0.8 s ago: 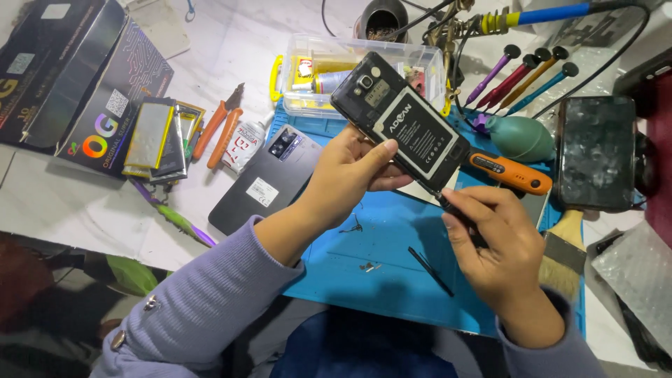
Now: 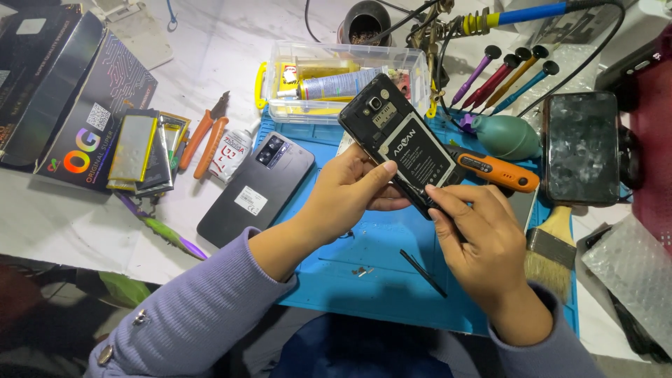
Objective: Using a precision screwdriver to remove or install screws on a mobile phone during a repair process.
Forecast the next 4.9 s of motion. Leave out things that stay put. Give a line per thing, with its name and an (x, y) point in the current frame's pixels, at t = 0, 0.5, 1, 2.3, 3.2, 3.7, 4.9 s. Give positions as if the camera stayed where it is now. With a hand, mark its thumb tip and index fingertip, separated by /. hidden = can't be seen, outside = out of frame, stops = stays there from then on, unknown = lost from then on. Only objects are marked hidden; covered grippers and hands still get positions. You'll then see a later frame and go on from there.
black Advan phone with exposed battery: (401, 145) (401, 144) (401, 141) (416, 150) (412, 143) (414, 146) (418, 156)
black-handled precision screwdriver: (441, 211) (443, 211) (443, 214) (442, 221) (452, 219) (451, 216) (448, 226)
left hand: (392, 165)/(397, 152) (392, 166)/(396, 151) (396, 171)/(401, 156) (402, 189)/(398, 184) (405, 179)/(410, 162) (405, 187)/(406, 175) (406, 194)/(404, 188)
right hand: (435, 208)/(431, 188) (439, 208)/(429, 188) (444, 209)/(435, 194) (427, 225)/(441, 204) (444, 215)/(448, 198) (449, 210)/(445, 204) (437, 229)/(448, 220)

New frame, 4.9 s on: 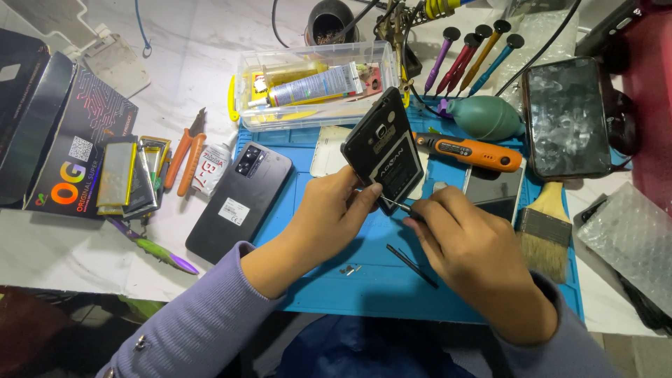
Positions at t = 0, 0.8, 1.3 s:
black Advan phone with exposed battery: (383, 149) (382, 149) (405, 200)
black-handled precision screwdriver: (418, 216) (427, 214) (470, 191)
left hand: (375, 189)/(374, 183) (378, 187)/(384, 168) (376, 201)/(399, 199)
right hand: (408, 220)/(417, 210) (433, 201)/(425, 182) (444, 202)/(461, 172)

